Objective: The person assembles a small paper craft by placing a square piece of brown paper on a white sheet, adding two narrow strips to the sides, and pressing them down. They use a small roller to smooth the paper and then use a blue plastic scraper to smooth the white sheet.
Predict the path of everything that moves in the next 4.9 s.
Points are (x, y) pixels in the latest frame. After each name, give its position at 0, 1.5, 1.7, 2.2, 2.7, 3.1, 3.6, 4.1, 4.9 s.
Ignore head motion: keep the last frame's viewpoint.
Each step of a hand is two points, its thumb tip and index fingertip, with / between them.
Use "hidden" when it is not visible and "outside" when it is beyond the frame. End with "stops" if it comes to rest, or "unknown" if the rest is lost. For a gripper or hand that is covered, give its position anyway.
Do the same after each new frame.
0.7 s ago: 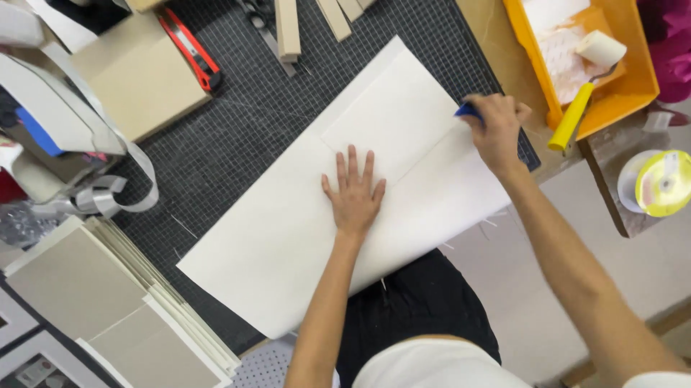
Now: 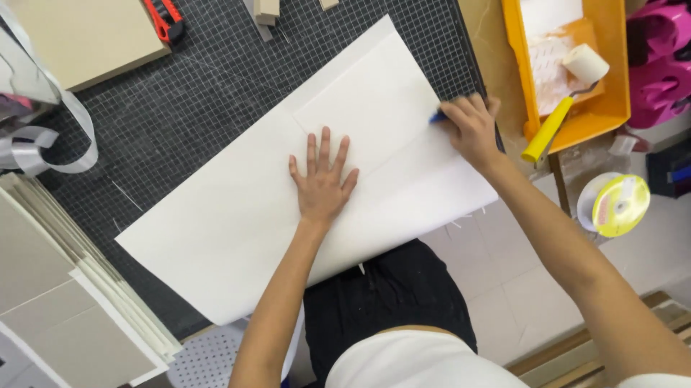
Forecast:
blue plastic scraper: (439, 116) (415, 97) (385, 39) (376, 34) (330, 72) (300, 121) (298, 125) (324, 144) (320, 151)
left hand: (355, 170)/(346, 140) (354, 171)/(343, 140) (355, 172)/(344, 141) (355, 175)/(347, 145) (313, 178)/(293, 150) (296, 184)/(275, 156) (293, 184)/(271, 157) stops
right hand: (434, 113)/(437, 107) (410, 88)/(415, 86) (383, 35)/(389, 31) (376, 40)/(377, 29) (332, 74)/(329, 64) (305, 115)/(301, 117) (304, 129)/(302, 123) (323, 146)/(313, 128) (318, 147)/(310, 135)

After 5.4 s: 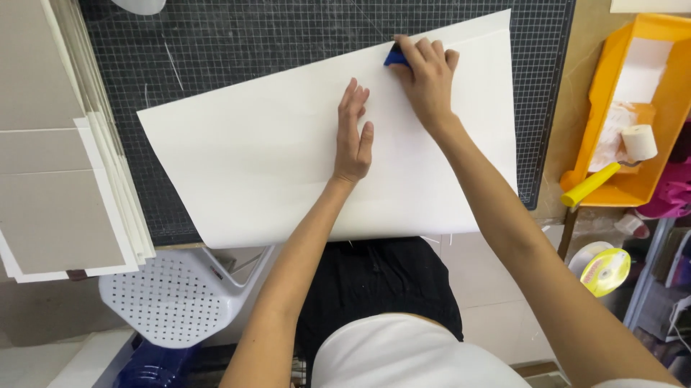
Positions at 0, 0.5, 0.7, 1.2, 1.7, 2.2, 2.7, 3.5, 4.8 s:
blue plastic scraper: (395, 56) (394, 53) outside (511, 41) (458, 107) (583, 99) (585, 95) (569, 78) (624, 212)
large white paper sheet: (337, 145) (337, 145) (337, 145) (337, 145) (337, 145) (337, 145) (337, 145) (337, 145) (344, 196)
left hand: (369, 123)/(365, 92) (372, 118)/(367, 86) (371, 116)/(363, 82) (374, 115)/(373, 79) (393, 123)/(399, 91) (474, 125)/(487, 99) (479, 127)/(490, 100) (479, 125)/(490, 98) (540, 327)/(495, 292)
right hand: (395, 71)/(399, 50) (403, 63)/(418, 38) (486, 24)/(513, 7) (464, 68)/(487, 57) (432, 119)/(452, 105) (505, 121)/(516, 105) (508, 116)/(515, 101) (504, 86)/(513, 73) (486, 274)/(491, 268)

